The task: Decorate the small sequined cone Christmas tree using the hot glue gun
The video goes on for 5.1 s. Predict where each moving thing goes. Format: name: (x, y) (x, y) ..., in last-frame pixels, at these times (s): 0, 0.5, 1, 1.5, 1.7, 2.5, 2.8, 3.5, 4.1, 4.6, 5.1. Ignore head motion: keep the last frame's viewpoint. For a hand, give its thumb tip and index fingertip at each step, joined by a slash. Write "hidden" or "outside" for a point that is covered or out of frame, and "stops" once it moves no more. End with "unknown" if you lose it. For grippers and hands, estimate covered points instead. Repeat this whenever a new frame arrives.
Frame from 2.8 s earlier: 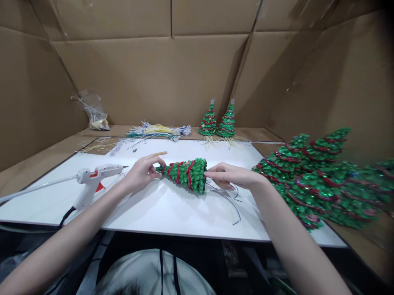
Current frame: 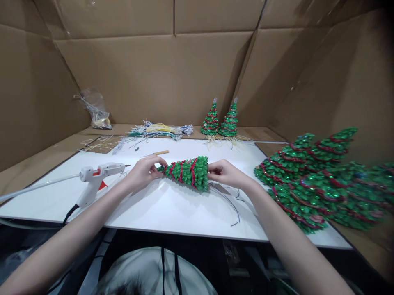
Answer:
right hand: (203, 177)/(210, 182) (204, 178)/(206, 181) (204, 178)/(213, 182) (207, 171)/(211, 173) (209, 168)/(214, 172) (212, 167)/(213, 162) (213, 171)/(216, 173) (218, 180)/(225, 183) (218, 179)/(231, 186) (220, 181)/(230, 186) (220, 183)/(229, 192)

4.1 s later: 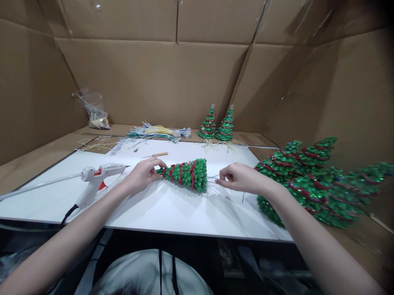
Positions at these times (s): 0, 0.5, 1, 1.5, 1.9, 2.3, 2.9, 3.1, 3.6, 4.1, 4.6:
left hand: (161, 174)/(167, 170) (161, 175)/(167, 170) (161, 174)/(167, 170) (160, 174)/(166, 169) (159, 175)/(167, 170) (156, 173)/(164, 168) (157, 175)/(164, 169) (150, 177)/(157, 171) (155, 174)/(163, 171) (151, 175)/(160, 173) (155, 174)/(156, 176)
right hand: (217, 181)/(228, 187) (218, 183)/(227, 188) (218, 185)/(226, 194) (218, 196)/(230, 193) (212, 187)/(219, 189) (212, 183)/(218, 185) (206, 180)/(205, 182) (209, 181)/(213, 183) (205, 180)/(193, 178) (206, 180)/(206, 183) (206, 182)/(209, 185)

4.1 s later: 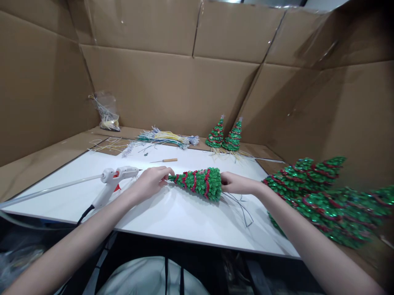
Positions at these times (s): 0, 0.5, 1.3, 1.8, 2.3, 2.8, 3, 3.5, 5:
small green sequined Christmas tree with red garland and wires: (201, 183) (201, 183) (201, 183) (201, 183) (201, 183) (202, 188) (200, 189) (195, 188) (195, 186)
left hand: (164, 180)/(173, 179) (168, 179)/(169, 182) (168, 178)/(169, 184) (170, 180)/(169, 182) (172, 181)/(172, 181) (171, 188)/(170, 187) (168, 193)/(166, 192) (158, 188)/(162, 191) (164, 186)/(166, 191)
right hand: (219, 189)/(218, 192) (218, 191)/(222, 194) (211, 189)/(200, 184) (211, 187)/(201, 185) (211, 188)/(200, 185) (207, 192)/(198, 185) (204, 193)/(194, 184) (201, 190)/(193, 186) (200, 188)/(197, 188)

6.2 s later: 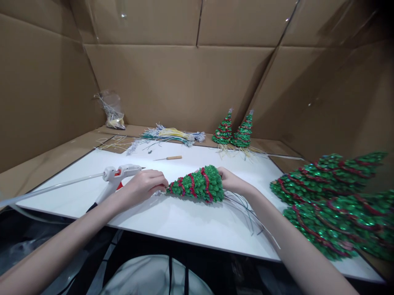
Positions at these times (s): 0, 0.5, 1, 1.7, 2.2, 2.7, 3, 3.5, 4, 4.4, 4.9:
right hand: (208, 188)/(207, 189) (206, 188)/(204, 189) (205, 190)/(197, 182) stops

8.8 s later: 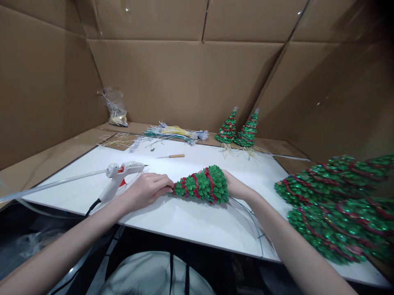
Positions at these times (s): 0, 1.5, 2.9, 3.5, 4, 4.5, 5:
small green sequined Christmas tree with red garland and wires: (204, 186) (204, 191) (204, 198) (205, 196) (206, 198) (204, 198) (202, 200)
left hand: (170, 188)/(172, 189) (172, 196)/(178, 188) (171, 196)/(175, 191) (170, 195)/(176, 190) (169, 198)/(175, 191) (161, 203)/(169, 191) (138, 212)/(148, 203)
right hand: (206, 185)/(198, 180) (208, 193)/(201, 189) (208, 207)/(203, 197) (212, 206)/(205, 203) (211, 206)/(202, 193) (209, 205)/(199, 191) (206, 210)/(198, 198)

